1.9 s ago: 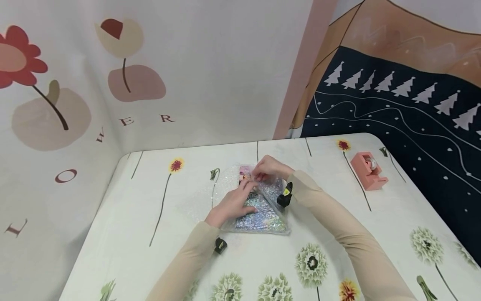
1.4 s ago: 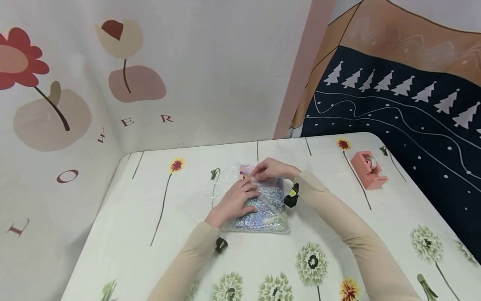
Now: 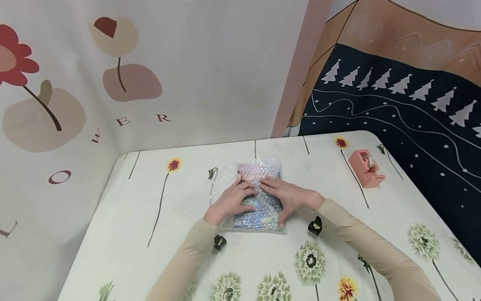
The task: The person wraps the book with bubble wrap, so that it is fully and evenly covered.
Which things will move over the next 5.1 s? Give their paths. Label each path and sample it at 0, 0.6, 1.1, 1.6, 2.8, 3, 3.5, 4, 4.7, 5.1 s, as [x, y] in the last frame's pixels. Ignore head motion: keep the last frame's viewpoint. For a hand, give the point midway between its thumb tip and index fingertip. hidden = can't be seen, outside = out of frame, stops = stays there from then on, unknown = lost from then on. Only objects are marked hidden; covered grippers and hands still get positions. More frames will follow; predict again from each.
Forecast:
clear bubble wrap sheet: [247, 197] [247, 198] [247, 198] [242, 199] [247, 199] [253, 198] [260, 195] stops
left hand: [251, 202] [250, 202] [231, 196] [166, 204] [200, 188] [216, 188] [255, 197] [274, 206] [274, 216] [276, 222]

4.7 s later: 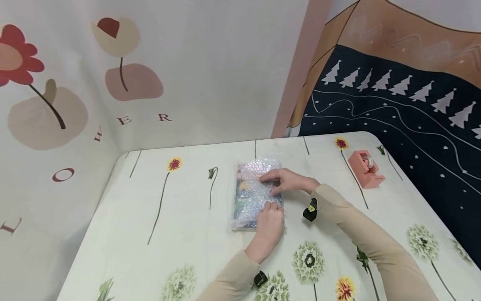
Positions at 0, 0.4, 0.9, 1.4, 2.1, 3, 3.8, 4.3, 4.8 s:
left hand: [273, 215] [275, 222] [250, 197] [253, 193] stops
right hand: [258, 188] [258, 194] [257, 195] [258, 194] [264, 181] [337, 164] [371, 170] unknown

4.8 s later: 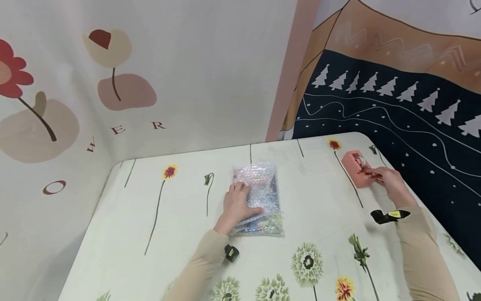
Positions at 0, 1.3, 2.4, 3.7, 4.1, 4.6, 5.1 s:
right hand: [364, 170] [367, 177] [366, 185] stops

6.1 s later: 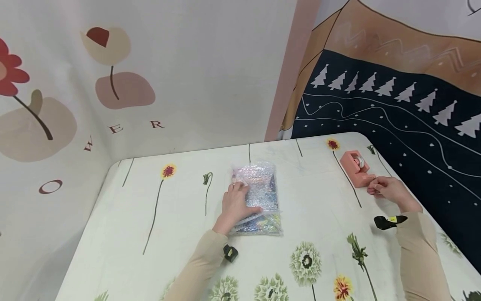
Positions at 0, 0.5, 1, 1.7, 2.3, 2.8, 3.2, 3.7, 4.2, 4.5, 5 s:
piece of clear tape: [371, 181] [371, 188] [363, 183] [327, 175] [286, 173] [263, 177] [256, 180] [256, 182] [256, 184] [255, 185] hidden
right hand: [365, 187] [369, 188] [360, 182] [322, 176] [281, 174] [258, 180] [252, 186] [251, 185] [250, 186] [250, 184] [256, 187]

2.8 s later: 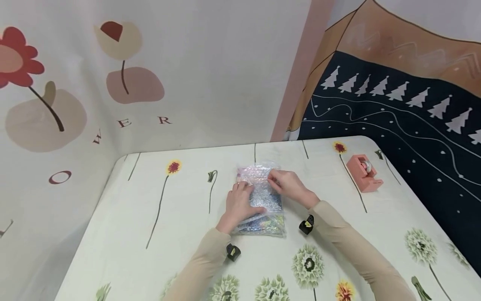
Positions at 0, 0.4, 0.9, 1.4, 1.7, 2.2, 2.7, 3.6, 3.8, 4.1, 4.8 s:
piece of clear tape: [268, 177] [261, 180] [261, 182] [261, 184] [260, 185] hidden hidden hidden hidden hidden hidden
right hand: [263, 180] [257, 186] [256, 185] [255, 186] [255, 184] [261, 187] [267, 178] [262, 192] [262, 193] [261, 194] [268, 192]

